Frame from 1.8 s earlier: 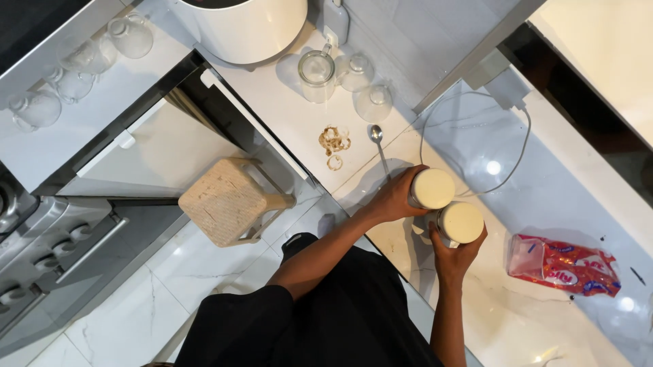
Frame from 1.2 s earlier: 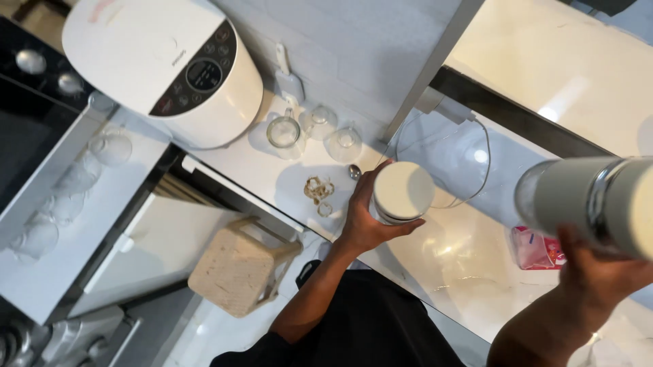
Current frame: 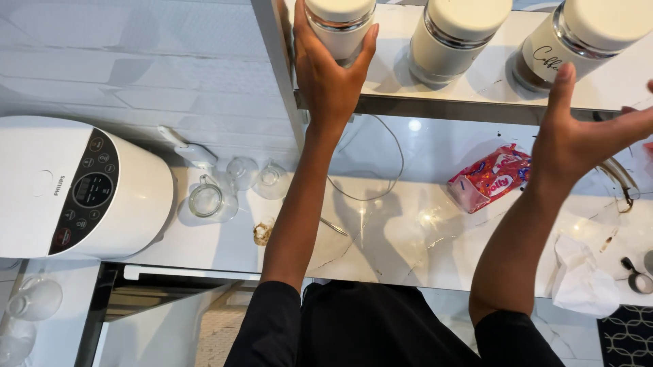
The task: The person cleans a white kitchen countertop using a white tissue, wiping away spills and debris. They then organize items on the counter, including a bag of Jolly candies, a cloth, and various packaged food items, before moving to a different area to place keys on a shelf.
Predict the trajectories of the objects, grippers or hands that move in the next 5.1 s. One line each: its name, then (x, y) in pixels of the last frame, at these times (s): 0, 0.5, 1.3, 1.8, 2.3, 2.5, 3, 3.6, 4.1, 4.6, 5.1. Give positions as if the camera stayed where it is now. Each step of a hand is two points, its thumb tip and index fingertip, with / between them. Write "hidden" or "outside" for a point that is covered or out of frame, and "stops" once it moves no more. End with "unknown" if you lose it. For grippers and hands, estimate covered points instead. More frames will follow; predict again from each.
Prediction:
cream lidded canister: (340, 24) (340, 27) (334, 44) (334, 44) (334, 44) (334, 44) (334, 44) (334, 44) (334, 44) (334, 44) hidden
cream canister labelled Coffee: (571, 43) (548, 43) (499, 41) (473, 48) (457, 59) (457, 59) (457, 59) (457, 59) (457, 59) (457, 59) hidden
cream lidded canister: (452, 39) (452, 39) (443, 29) (419, 39) (403, 57) (403, 57) (403, 57) (403, 57) (403, 57) (403, 57) hidden
red Jolly tissue pack: (492, 177) (492, 177) (492, 177) (492, 177) (492, 177) (492, 177) (492, 177) (510, 211) (539, 200) (493, 211) (470, 213)
white tissue: (584, 277) (584, 277) (584, 277) (584, 277) (584, 277) (584, 277) (584, 277) (577, 248) (466, 219) (381, 215) (385, 225)
left hand: (376, 31)/outside (373, 33)/(302, 4) (446, 49)/outside (434, 45)/(428, 15) (440, 61)/(420, 31) (404, 159)/(410, 150) (531, 194)/(516, 156) (495, 221)/(489, 191) (446, 242)/(449, 227) (396, 211)/(376, 202) (388, 208)/(380, 196)
right hand: (561, 99)/(648, 88) (495, 80)/(555, 46) (452, 75)/(515, 34) (440, 79)/(500, 33) (538, 153)/(594, 145) (565, 250)/(573, 244) (623, 291)/(639, 288) (586, 251)/(594, 238) (504, 251)/(508, 233) (528, 216)/(533, 197) (484, 216)/(487, 204)

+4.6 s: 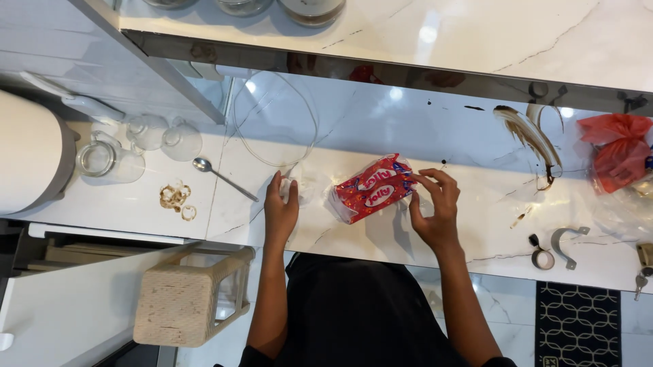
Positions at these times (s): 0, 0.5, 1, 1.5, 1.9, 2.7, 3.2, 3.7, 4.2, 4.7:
red Jolly tissue pack: (371, 188) (362, 189) (375, 191) (369, 177) (363, 169) (355, 196) (365, 195) (364, 183) stops
white tissue: (293, 187) (283, 197) (264, 192) (264, 192) (264, 192) (264, 192) (264, 192) (281, 197) (257, 189) (384, 195)
white tissue: hidden hidden hidden hidden hidden hidden (375, 175) (351, 151) (267, 180) (388, 188)
left hand: (294, 183)/(280, 172) (269, 179)/(257, 166) (355, 184)/(353, 182) (345, 177)/(344, 174) (336, 176)/(338, 173) (329, 181)/(330, 176) (336, 173)/(336, 168) (273, 181)/(261, 172) (263, 193)/(266, 190) (383, 246)/(397, 230)
right hand: (414, 195)/(415, 176) (380, 193)/(382, 180) (365, 204)/(370, 183) (367, 194)/(372, 172) (352, 192)/(352, 180) (345, 201)/(350, 197) (403, 177)/(409, 176) (357, 178)/(369, 179) (264, 231)/(265, 203) (414, 232)/(380, 210)

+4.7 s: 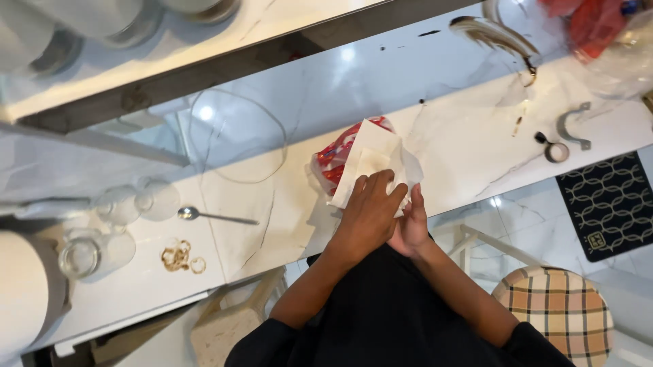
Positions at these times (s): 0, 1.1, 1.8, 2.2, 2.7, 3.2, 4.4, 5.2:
white tissue: (373, 155) (519, 63) (495, 47) (472, 50) (457, 57) (452, 60) (494, 100) (496, 111)
left hand: (394, 214)/(401, 192) (462, 157)/(458, 147) (456, 154)/(452, 149) (456, 155)/(452, 149) (456, 155)/(452, 149) (458, 152)/(454, 148) (432, 154)/(434, 156) (433, 152)/(436, 154)
right hand: (418, 186)/(376, 179) (506, 94)/(547, 68) (482, 51)/(502, 28) (467, 46)/(464, 30) (455, 58)/(453, 34) (455, 76)/(449, 40) (501, 84)/(492, 87) (482, 123)/(488, 112)

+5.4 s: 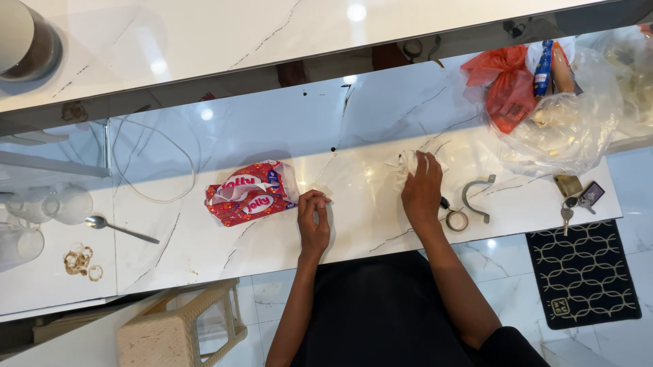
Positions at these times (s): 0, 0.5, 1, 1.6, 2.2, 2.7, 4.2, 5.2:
white tissue: (413, 165) (430, 142) (454, 89) (412, 82) (342, 96) (328, 137) (306, 90) (438, 79)
left hand: (321, 201)/(328, 204) (319, 202)/(328, 205) (317, 203)/(327, 203) (322, 200)/(331, 201) (322, 201)/(330, 205) (290, 202)/(301, 206) (264, 201)/(276, 205) (255, 205)/(281, 204)
right hand: (408, 176)/(415, 155) (425, 150)/(435, 135) (444, 96)/(465, 79) (399, 65)/(400, 53) (346, 98)/(338, 84) (331, 146)/(319, 131) (305, 102)/(301, 81) (435, 92)/(440, 74)

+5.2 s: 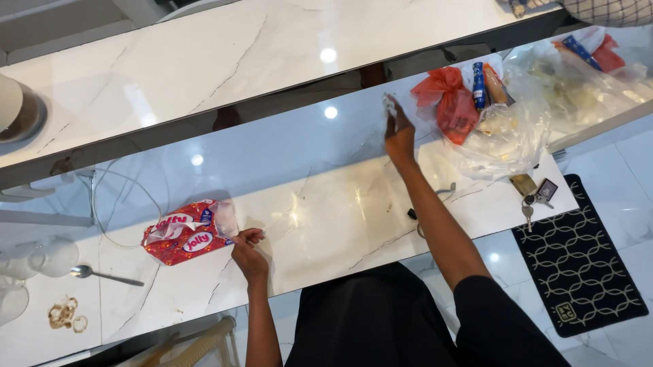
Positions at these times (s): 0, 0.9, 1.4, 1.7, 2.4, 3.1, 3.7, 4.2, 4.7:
white tissue: (390, 105) (324, 155) (405, 140) (342, 165) (389, 158) (384, 179) (359, 224) (374, 230) (339, 237)
left hand: (233, 236)/(260, 233) (238, 238)/(259, 230) (235, 240)/(254, 230) (236, 242)/(254, 232) (239, 239)/(257, 231) (242, 239)/(261, 236) (244, 237)/(262, 235) (249, 236)/(266, 236) (255, 234)/(270, 235)
right hand: (389, 116)/(391, 101) (334, 166)/(318, 150) (410, 146)/(405, 131) (349, 179)/(339, 156) (378, 169)/(390, 147) (391, 199)/(387, 168) (354, 244)/(364, 217) (370, 247)/(380, 224) (347, 256)/(344, 224)

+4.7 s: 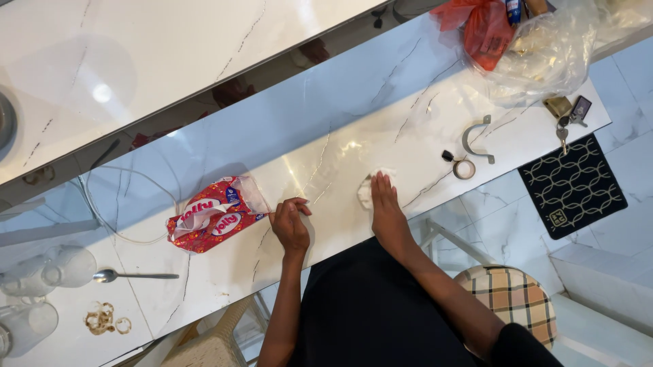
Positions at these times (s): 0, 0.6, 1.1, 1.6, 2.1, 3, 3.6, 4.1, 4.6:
white tissue: (373, 190) (315, 99) (422, 94) (313, 83) (386, 62) (316, 87) (141, 137) (138, 127) (240, 93)
left hand: (292, 204)/(305, 201) (288, 206)/(300, 206) (277, 208)/(293, 208) (280, 204)/(294, 204) (284, 202)/(292, 203) (206, 293)/(213, 289) (196, 283)/(202, 286) (200, 281)/(204, 287) (203, 281)/(207, 286)
right hand: (385, 207)/(378, 176) (317, 114)/(309, 87) (428, 109)/(422, 81) (313, 98)/(301, 80) (374, 82)/(383, 46) (320, 101)/(307, 78) (159, 143)/(130, 127) (154, 132)/(131, 121) (254, 103)/(236, 86)

